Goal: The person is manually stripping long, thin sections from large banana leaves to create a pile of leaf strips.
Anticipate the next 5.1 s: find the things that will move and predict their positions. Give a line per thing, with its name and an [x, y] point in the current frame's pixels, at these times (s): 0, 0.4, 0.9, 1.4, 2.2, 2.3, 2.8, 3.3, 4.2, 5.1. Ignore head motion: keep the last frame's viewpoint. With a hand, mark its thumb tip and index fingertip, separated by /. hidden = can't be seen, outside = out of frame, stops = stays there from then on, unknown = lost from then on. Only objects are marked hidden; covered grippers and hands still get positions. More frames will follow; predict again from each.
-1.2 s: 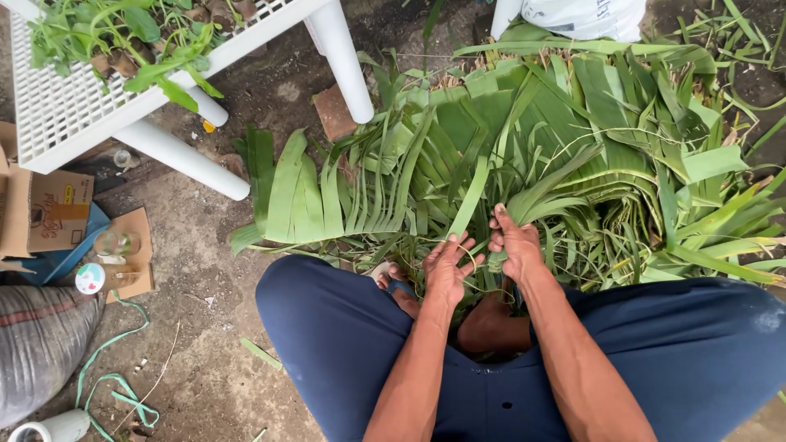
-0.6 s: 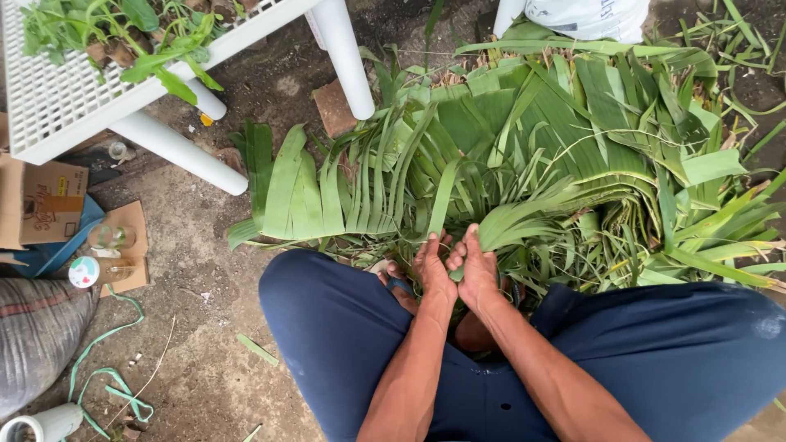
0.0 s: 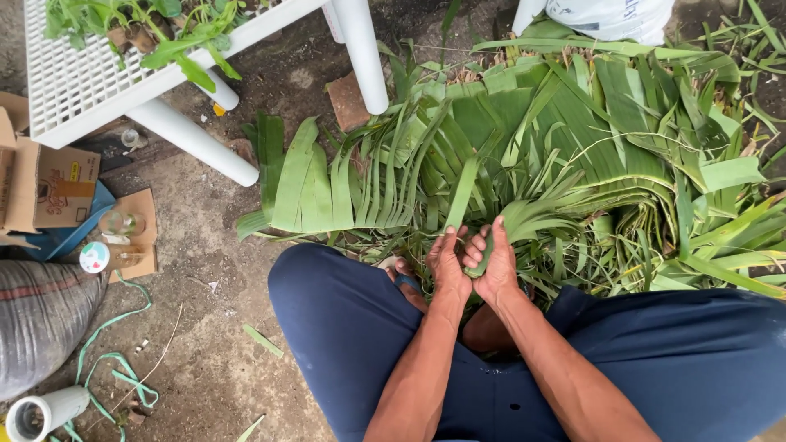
bundle of banana leaf strips: [513, 222] [525, 203] [562, 204] [574, 201] [527, 197] [527, 197] [526, 196] [525, 200] [531, 198] [588, 200]
long green leaf strip: [462, 194] [500, 202] [505, 213] hidden hidden hidden hidden hidden hidden hidden
long green leaf strip: hidden hidden [469, 170] [467, 180] [484, 189] [484, 191] [489, 191] [490, 202] [490, 200] hidden
left hand: [454, 228]/[461, 228] [477, 236]/[477, 239] [454, 209]/[454, 214] [441, 222]/[439, 217] [454, 228]/[452, 223] [455, 229]/[453, 224] [463, 231]/[459, 225] [460, 229]/[455, 224] [466, 233]/[461, 230] [478, 241]/[467, 253]
right hand: [491, 218]/[485, 235] [480, 208]/[491, 217] [523, 205]/[537, 209] [546, 212]/[551, 208] [483, 217]/[485, 215] [484, 218]/[486, 217] [485, 217]/[487, 218] [485, 226]/[488, 224] [492, 206]/[494, 215] [565, 202]/[563, 203]

